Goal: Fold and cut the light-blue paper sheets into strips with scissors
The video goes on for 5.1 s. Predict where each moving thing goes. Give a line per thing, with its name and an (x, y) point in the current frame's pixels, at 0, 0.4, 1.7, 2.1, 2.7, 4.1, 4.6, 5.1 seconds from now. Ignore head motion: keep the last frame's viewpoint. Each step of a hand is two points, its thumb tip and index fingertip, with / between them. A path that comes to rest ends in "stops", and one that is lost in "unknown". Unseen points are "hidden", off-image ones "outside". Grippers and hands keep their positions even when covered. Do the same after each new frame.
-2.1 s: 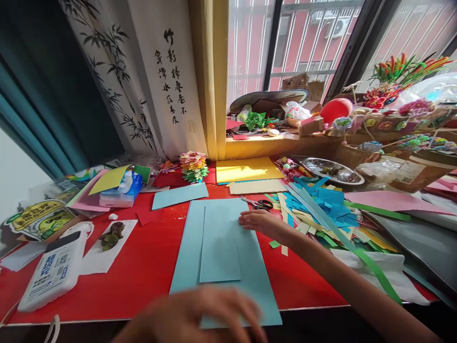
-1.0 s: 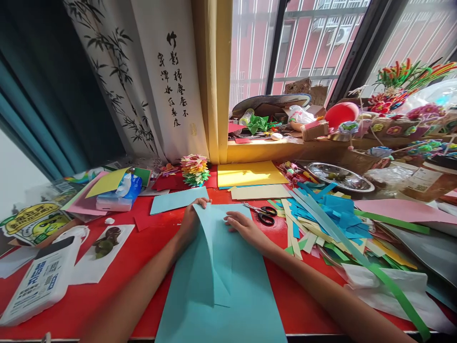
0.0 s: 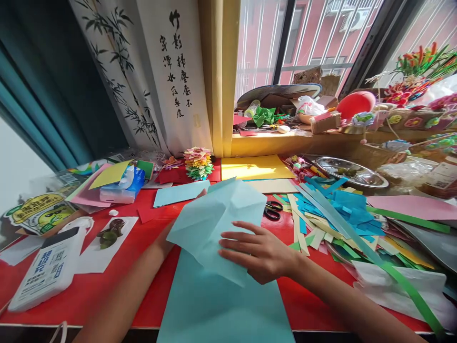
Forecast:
creased light-blue paper sheet: (218, 227) (228, 248) (230, 270) stops
stack of light-blue paper rectangles: (181, 193) (181, 193) (183, 191) (184, 186) (233, 182) (183, 191) stops
left hand: (201, 192)/(199, 203) (214, 207)/(216, 195) (163, 196)/(162, 195) (161, 184)/(159, 184) (193, 181)/(193, 184) unknown
right hand: (242, 259)/(220, 258) (254, 249)/(241, 246) (246, 219)/(243, 221) (242, 218)/(241, 215) (267, 187)/(264, 195) (212, 180)/(211, 181) (211, 177)/(211, 178) (214, 175)/(213, 175)

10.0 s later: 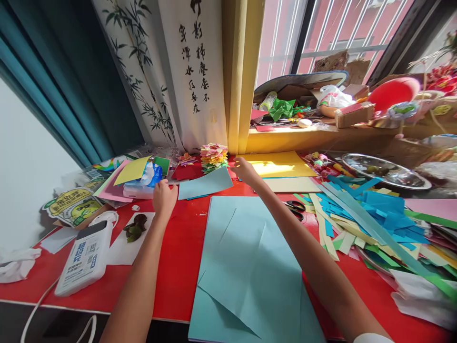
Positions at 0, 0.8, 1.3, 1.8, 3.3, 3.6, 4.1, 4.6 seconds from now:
creased light-blue paper sheet: (251, 267) (251, 267) (251, 267) (255, 268) (266, 273) (266, 275) (270, 278) (272, 277)

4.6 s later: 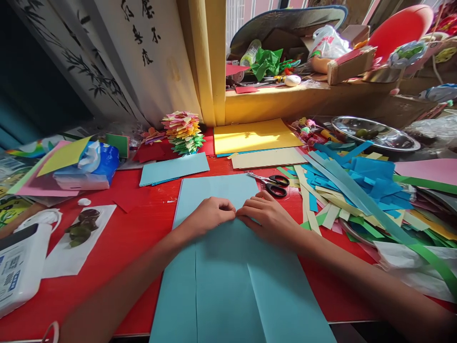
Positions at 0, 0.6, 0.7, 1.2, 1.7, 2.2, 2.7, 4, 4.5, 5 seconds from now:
creased light-blue paper sheet: (248, 267) (251, 255) (251, 255) (254, 258) (256, 258) (247, 241) (247, 239) (241, 231) stops
left hand: (234, 214)/(235, 218) (217, 201)/(213, 202) (216, 202)/(212, 204) (216, 205)/(211, 208) (216, 208)/(211, 210) (211, 188)/(208, 186) (210, 197)/(207, 192) (209, 198)/(204, 181) (209, 199)/(206, 184) (210, 201)/(204, 180)
right hand: (240, 214)/(237, 219) (239, 213)/(233, 195) (239, 213)/(233, 195) unknown

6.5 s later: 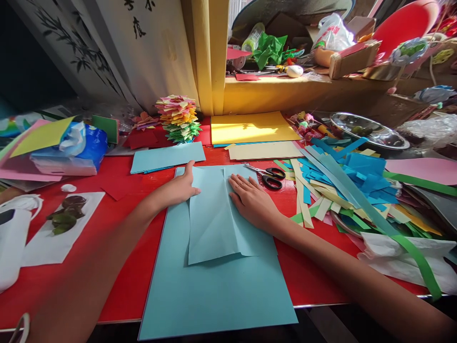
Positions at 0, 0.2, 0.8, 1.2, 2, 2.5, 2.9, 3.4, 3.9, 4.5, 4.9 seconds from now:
creased light-blue paper sheet: (230, 212) (230, 213) (219, 201) (224, 201) (227, 202) (227, 203) (228, 202) (220, 197) stops
left hand: (203, 189)/(192, 164) (202, 190)/(191, 163) (199, 183)/(185, 155) (202, 192)/(193, 162) (191, 200)/(199, 171) (189, 203)/(198, 171) (188, 207)/(200, 173) (199, 190)/(195, 166) (196, 199)/(203, 188) (199, 201)/(201, 190) (191, 195)/(200, 182)
right hand: (232, 193)/(228, 179) (231, 193)/(228, 179) (224, 206)/(226, 183) (238, 196)/(232, 180) (223, 201)/(229, 182) stops

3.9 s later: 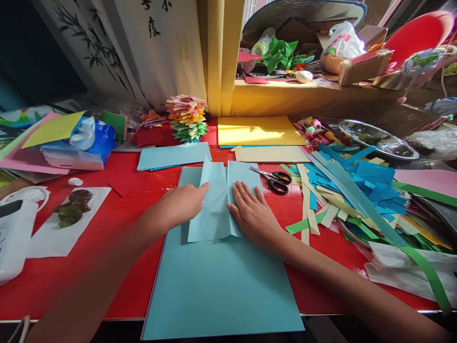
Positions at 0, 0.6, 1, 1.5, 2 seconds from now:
left hand: (203, 199)/(209, 188) (206, 201)/(207, 191) (198, 195)/(206, 182) (197, 213)/(203, 190) (199, 215)/(202, 192)

